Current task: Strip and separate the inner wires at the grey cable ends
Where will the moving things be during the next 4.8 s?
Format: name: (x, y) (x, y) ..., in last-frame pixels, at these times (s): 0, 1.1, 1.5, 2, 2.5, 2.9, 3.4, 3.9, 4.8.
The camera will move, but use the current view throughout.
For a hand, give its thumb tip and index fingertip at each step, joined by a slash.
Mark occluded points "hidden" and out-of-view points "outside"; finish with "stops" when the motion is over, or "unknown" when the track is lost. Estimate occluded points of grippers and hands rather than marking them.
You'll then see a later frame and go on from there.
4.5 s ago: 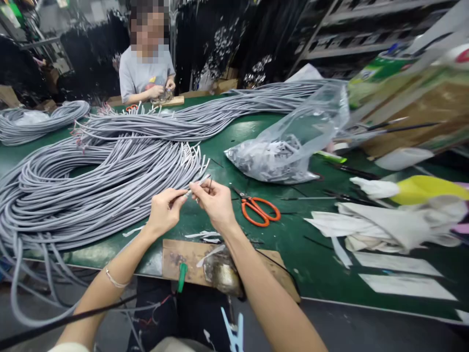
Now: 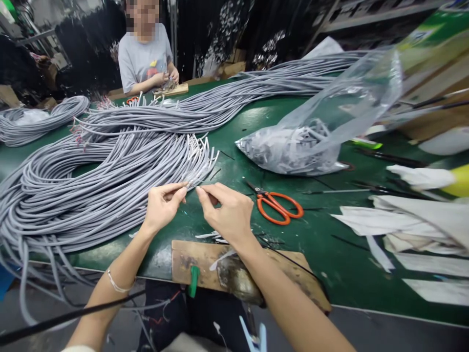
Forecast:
grey cable with stripped end: (188, 187) (177, 183) (186, 189) (192, 188) (179, 186) (185, 189) (186, 188) (188, 189) (184, 188)
thin dark pick tool: (213, 200) (213, 200) (212, 200) (212, 204) (211, 202) (214, 200) (212, 201) (214, 198) (215, 210)
left hand: (193, 190)/(192, 186) (177, 182)/(177, 184) (192, 186)/(191, 195) (191, 194)/(193, 194) (187, 182)/(184, 194) (193, 186)/(187, 198) (193, 186)/(189, 196) (194, 187)/(193, 196) (187, 189)/(188, 189)
right hand: (199, 188)/(197, 194) (197, 187)/(195, 200) (196, 188)/(194, 202) (198, 191)/(196, 202) (199, 190)/(197, 198) (200, 188)/(199, 190) (199, 189)/(198, 196) (194, 189)/(195, 205) (193, 201)/(191, 212)

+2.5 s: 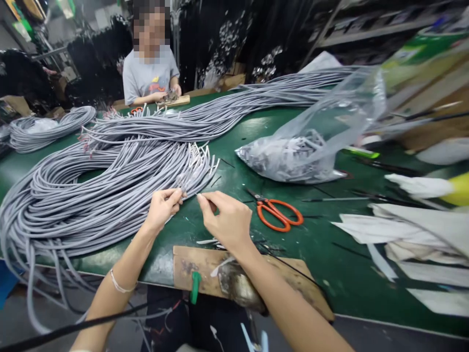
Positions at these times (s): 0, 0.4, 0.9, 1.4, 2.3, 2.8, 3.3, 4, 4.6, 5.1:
grey cable with stripped end: (182, 192) (188, 194) (189, 194) (191, 195) (187, 193) (186, 196) (186, 203) (210, 205) (201, 202) (202, 205)
thin dark pick tool: (213, 207) (216, 206) (214, 206) (216, 204) (216, 215) (221, 209) (230, 206) (243, 202) (241, 200) (240, 198)
left hand: (190, 187)/(187, 199) (196, 191)/(190, 203) (195, 191)/(192, 202) (197, 192)/(195, 201) (190, 195)/(191, 195) (199, 196)/(186, 204) (161, 173)/(184, 205) (219, 208)/(200, 220) (202, 193)/(199, 202) (231, 220)/(213, 223)
right hand: (201, 196)/(199, 203) (203, 193)/(201, 196) (201, 194)/(200, 202) (196, 195)/(197, 210) (196, 206)/(194, 217) (201, 201)/(200, 214) (209, 200)/(212, 223) (241, 177)/(244, 204) (221, 188)/(213, 212) (241, 176)/(244, 198)

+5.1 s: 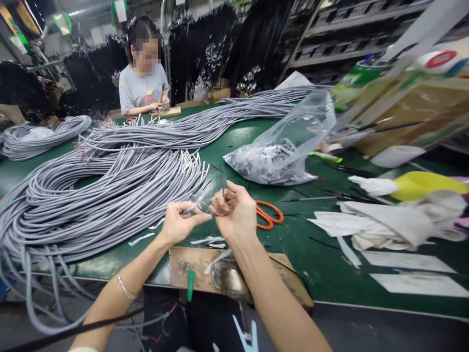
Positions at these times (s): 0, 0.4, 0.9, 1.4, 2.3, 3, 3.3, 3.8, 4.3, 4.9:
grey cable with stripped end: (193, 206) (194, 200) (187, 202) (188, 205) (185, 200) (190, 197) (180, 196) (179, 196) (180, 197) (188, 198)
thin dark pick tool: (226, 198) (219, 202) hidden hidden (207, 202) (230, 195) (217, 196) (222, 197) (209, 208) (209, 209)
left hand: (219, 218)/(204, 223) (196, 194)/(199, 204) (202, 200)/(195, 206) (212, 210)/(196, 215) (179, 185)/(190, 179) (198, 196)/(192, 201) (177, 184)/(186, 195) (182, 197)/(177, 198) (183, 194)/(183, 201) (191, 200)/(189, 206)
right hand: (226, 179)/(229, 199) (219, 184)/(214, 206) (209, 193)/(204, 212) (202, 191)/(205, 212) (184, 205)/(193, 184) (198, 193)/(211, 189) (194, 194)/(205, 195) (210, 188)/(211, 189) (195, 197)/(191, 203) (196, 197)/(192, 203)

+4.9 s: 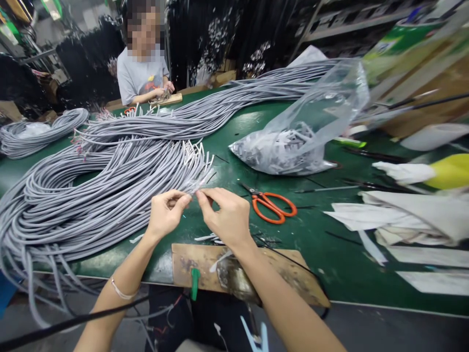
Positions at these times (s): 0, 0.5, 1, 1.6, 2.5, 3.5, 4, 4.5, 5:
grey cable with stripped end: (191, 194) (184, 194) (184, 195) (187, 195) (190, 194) (183, 192) (185, 193) (195, 211) (189, 195)
thin dark pick tool: (213, 204) (212, 203) (211, 208) (212, 210) (221, 196) (219, 195) (245, 193) (230, 195) (218, 193)
left hand: (194, 196)/(192, 202) (180, 196)/(181, 201) (180, 196)/(180, 202) (182, 199)/(187, 194) (195, 200)/(178, 199) (189, 193)/(179, 181) (186, 186)/(189, 192) (196, 193)/(189, 197) (196, 197)/(184, 193)
right hand: (199, 192)/(195, 198) (195, 191)/(194, 197) (195, 196)/(196, 199) (191, 199)/(190, 206) (190, 198)/(200, 176) (198, 193)/(208, 184) (222, 183)/(225, 185) (216, 182)/(219, 196) (192, 197)/(193, 178)

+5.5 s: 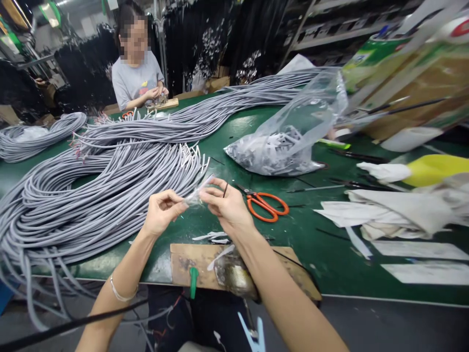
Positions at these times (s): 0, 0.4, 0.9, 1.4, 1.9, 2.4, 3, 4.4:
grey cable with stripped end: (187, 199) (171, 192) (182, 196) (181, 196) (185, 197) (187, 198) (187, 196) (177, 202)
thin dark pick tool: (225, 191) (220, 190) (208, 208) (210, 206) (212, 205) (214, 203) (219, 198) hidden
left hand: (193, 204)/(182, 207) (173, 195)/(168, 197) (180, 198)/(180, 200) (179, 198)/(181, 202) (183, 200)/(183, 203) (186, 202)/(187, 205) (184, 202)/(188, 193) (188, 201)/(177, 212)
right hand: (196, 194)/(208, 183) (205, 181)/(204, 185) (188, 201)/(183, 202) (199, 194)/(203, 196) (197, 195)/(201, 203) (190, 197)/(196, 208) (197, 192)/(202, 199) (212, 183)/(218, 171)

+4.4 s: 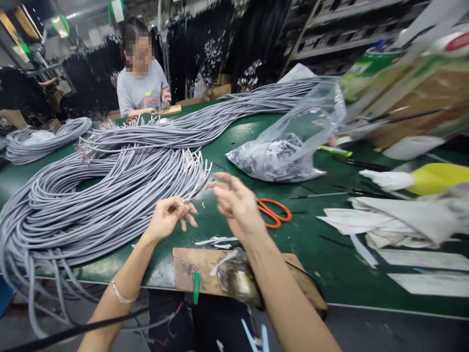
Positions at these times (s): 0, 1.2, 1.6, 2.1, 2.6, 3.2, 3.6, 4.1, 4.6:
grey cable with stripped end: (180, 205) (190, 196) (190, 197) (192, 200) (193, 200) (192, 200) (190, 201) (186, 199) (185, 198)
thin dark pick tool: hidden (223, 217) hidden hidden hidden hidden hidden hidden (227, 201)
left hand: (192, 205)/(181, 215) (192, 198)/(194, 193) (189, 201)/(193, 194) (191, 203)/(196, 198) (196, 204)/(200, 200) (198, 205)/(196, 200) (198, 204)/(198, 204) (190, 201)/(184, 206) (185, 198)/(184, 206)
right hand: (216, 188)/(222, 176) (201, 208)/(203, 194) (204, 196)/(207, 202) (203, 198)/(206, 206) (201, 198)/(206, 204) (200, 202)/(206, 208) (197, 200)/(204, 207) (195, 200)/(204, 208) (206, 190)/(213, 197)

